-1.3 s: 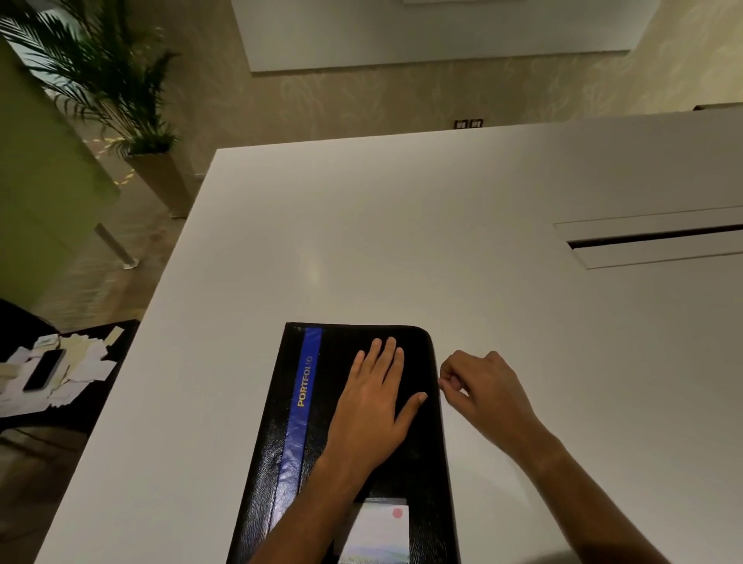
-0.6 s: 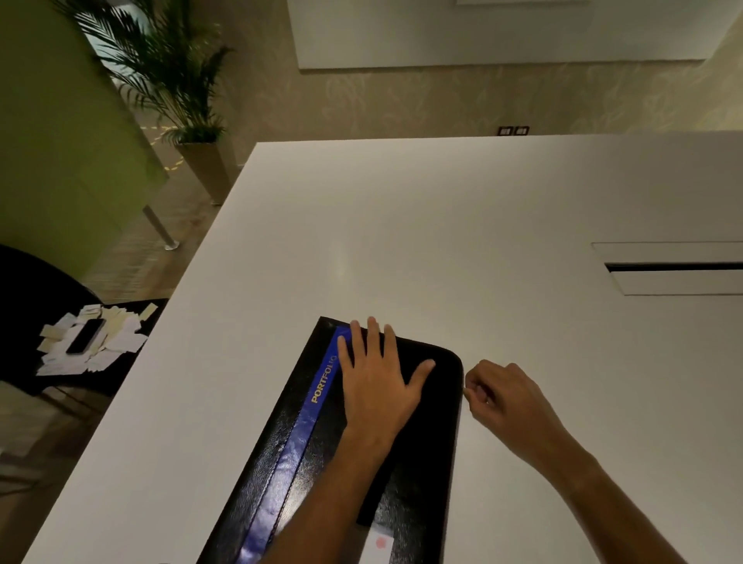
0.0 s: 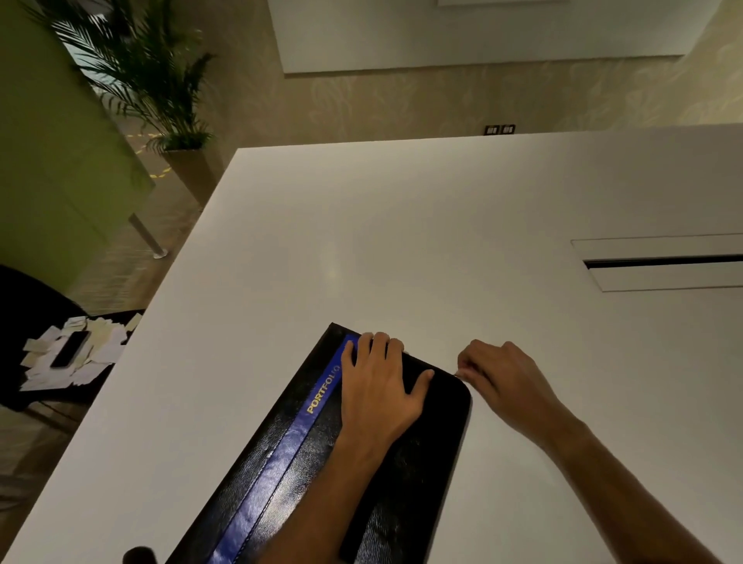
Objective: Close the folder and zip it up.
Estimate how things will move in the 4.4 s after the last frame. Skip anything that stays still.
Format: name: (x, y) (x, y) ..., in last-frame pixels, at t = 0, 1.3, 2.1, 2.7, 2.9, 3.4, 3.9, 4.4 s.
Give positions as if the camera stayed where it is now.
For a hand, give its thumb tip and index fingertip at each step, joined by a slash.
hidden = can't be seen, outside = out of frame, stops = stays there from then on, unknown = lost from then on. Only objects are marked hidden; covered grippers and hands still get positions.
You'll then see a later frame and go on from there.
black zippered portfolio folder with blue stripe: (327, 483) (332, 474) (332, 473) (345, 492) (344, 492) (322, 447) (260, 442) (258, 454)
left hand: (427, 369)/(398, 358) (356, 340)/(343, 338) (356, 341)/(343, 337) (304, 415)/(272, 420) (298, 418)/(271, 422) (246, 411)/(211, 433) (182, 415)/(151, 437) (193, 430)/(158, 450)
right hand: (465, 365)/(468, 375) (385, 326)/(393, 332) (373, 322)/(378, 319) (413, 492)/(444, 563) (412, 504)/(438, 548) (409, 422)/(428, 443) (342, 411)/(358, 427) (330, 422)/(345, 437)

